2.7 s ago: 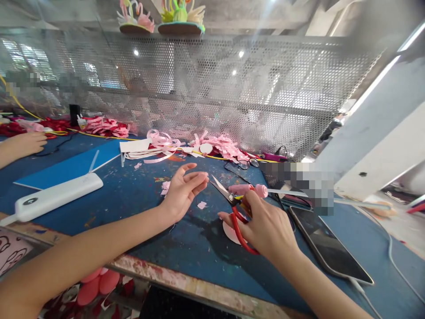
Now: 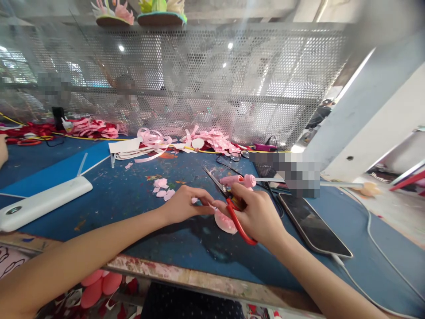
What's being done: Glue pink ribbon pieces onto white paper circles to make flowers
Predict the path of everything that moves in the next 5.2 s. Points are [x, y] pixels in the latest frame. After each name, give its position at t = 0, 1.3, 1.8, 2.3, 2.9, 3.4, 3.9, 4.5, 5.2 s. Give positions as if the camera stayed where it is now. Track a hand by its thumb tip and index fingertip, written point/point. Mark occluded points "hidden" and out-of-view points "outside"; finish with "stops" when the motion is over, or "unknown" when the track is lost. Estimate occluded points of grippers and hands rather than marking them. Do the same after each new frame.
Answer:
red and yellow scissors: [230, 203] [240, 208] [250, 197] [251, 198] [252, 199] [251, 198] [251, 198] [249, 198] [213, 182]
left hand: [216, 210]/[218, 211] [184, 160]/[189, 160] [187, 165]/[190, 165] [192, 173]/[194, 173] [192, 173]/[193, 173] [193, 173]/[195, 171] [190, 172]/[192, 170] [191, 169]/[193, 168] [181, 161]/[183, 160]
right hand: [215, 199]/[241, 207] [235, 188]/[237, 219] [253, 172]/[246, 207] [257, 171]/[248, 209] [256, 172]/[247, 208] [256, 172]/[248, 208] [255, 173]/[247, 208] [252, 172]/[244, 207] unknown

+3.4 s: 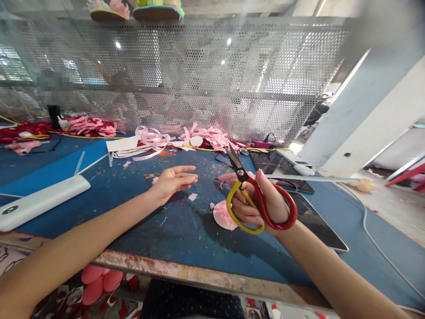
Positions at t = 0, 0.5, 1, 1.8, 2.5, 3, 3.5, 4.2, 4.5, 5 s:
red and yellow scissors: [250, 194] [249, 194] [247, 194] [210, 179] [193, 171] stops
pink hot glue gun: [228, 178] [228, 178] [228, 178] [228, 178] [228, 178] [228, 178] [240, 181] stops
left hand: [192, 170]/[194, 169] [189, 169]/[191, 168] [189, 166]/[191, 166] [180, 159]/[181, 157] [193, 165]/[197, 163] [198, 188]/[201, 183] [197, 184]/[198, 183] [205, 198]/[205, 196] [207, 204]/[206, 204] [203, 204]/[211, 207]

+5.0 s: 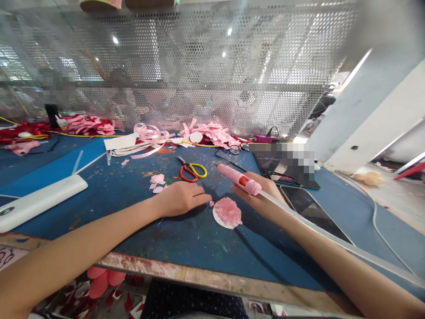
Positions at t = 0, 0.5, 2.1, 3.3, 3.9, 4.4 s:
pink hot glue gun: [242, 181] [242, 181] [233, 199] hidden [239, 182] [243, 185]
left hand: [201, 202]/[209, 205] [197, 187]/[197, 183] [197, 194]/[194, 192] [195, 177]/[197, 178] [194, 182]/[195, 181] [196, 181]/[195, 182]
right hand: [233, 185]/[244, 191] [233, 186]/[238, 186] [226, 204]/[244, 210] unknown

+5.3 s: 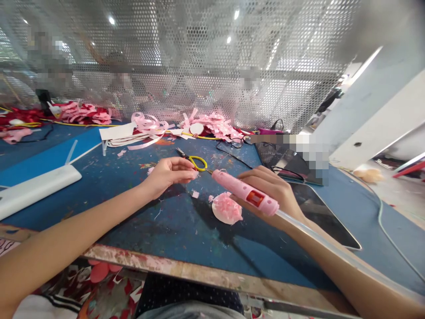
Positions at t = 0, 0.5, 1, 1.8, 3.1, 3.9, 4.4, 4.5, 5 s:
pink hot glue gun: [248, 193] [238, 199] [235, 199] [234, 202] [236, 198] [244, 174] [248, 175] stops
small pink ribbon piece: [198, 174] [198, 178] [197, 180] [197, 182] [199, 182] [201, 182] [214, 197] stops
left hand: [197, 175]/[192, 169] [199, 180]/[196, 172] [198, 183]/[197, 173] [199, 182]/[197, 174] [196, 171]/[197, 172] [197, 172]/[199, 173] [216, 193]/[208, 174] [219, 197]/[210, 176] [218, 199]/[211, 178]
right hand: [232, 195]/[237, 192] [231, 197]/[238, 202] [234, 196]/[238, 204] [232, 199]/[239, 205] [226, 200]/[239, 203] [244, 187]/[251, 188] [224, 200]/[221, 197] [220, 201]/[216, 197] [221, 200]/[217, 205]

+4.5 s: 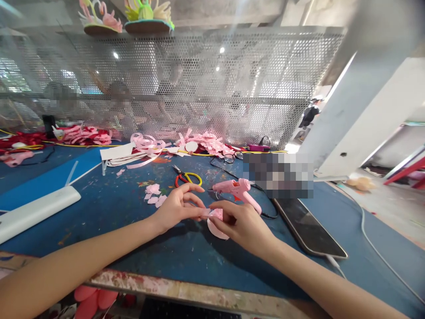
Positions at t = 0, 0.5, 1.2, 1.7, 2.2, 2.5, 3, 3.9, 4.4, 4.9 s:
left hand: [210, 211]/[202, 192] [209, 213]/[203, 194] [208, 217]/[206, 198] [205, 220]/[208, 204] [203, 222]/[213, 213] [204, 225]/[214, 224] [207, 227]/[217, 225] [204, 224]/[214, 219] [208, 217]/[216, 202] [212, 217]/[214, 217]
right hand: [213, 215]/[209, 212] [213, 214]/[210, 219] [211, 216]/[211, 222] [213, 220]/[211, 225] [213, 220]/[216, 233] [211, 227]/[217, 239] [211, 228]/[217, 239] [213, 221]/[216, 229] [220, 211]/[218, 216] [215, 212]/[224, 220]

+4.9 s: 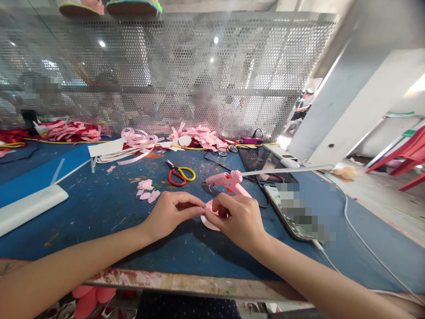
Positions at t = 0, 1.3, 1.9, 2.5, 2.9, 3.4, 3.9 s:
left hand: [204, 209]/[206, 210] [203, 207]/[215, 202] [198, 197]/[205, 189] [192, 188]/[195, 192] [192, 192]/[195, 192] [192, 192]/[194, 194] [190, 196]/[187, 202]
right hand: [207, 204]/[216, 212] [219, 194]/[223, 204] [242, 166]/[203, 187] [236, 172]/[192, 192] [233, 180]/[191, 193] [234, 183]/[191, 194] [229, 200]/[187, 196]

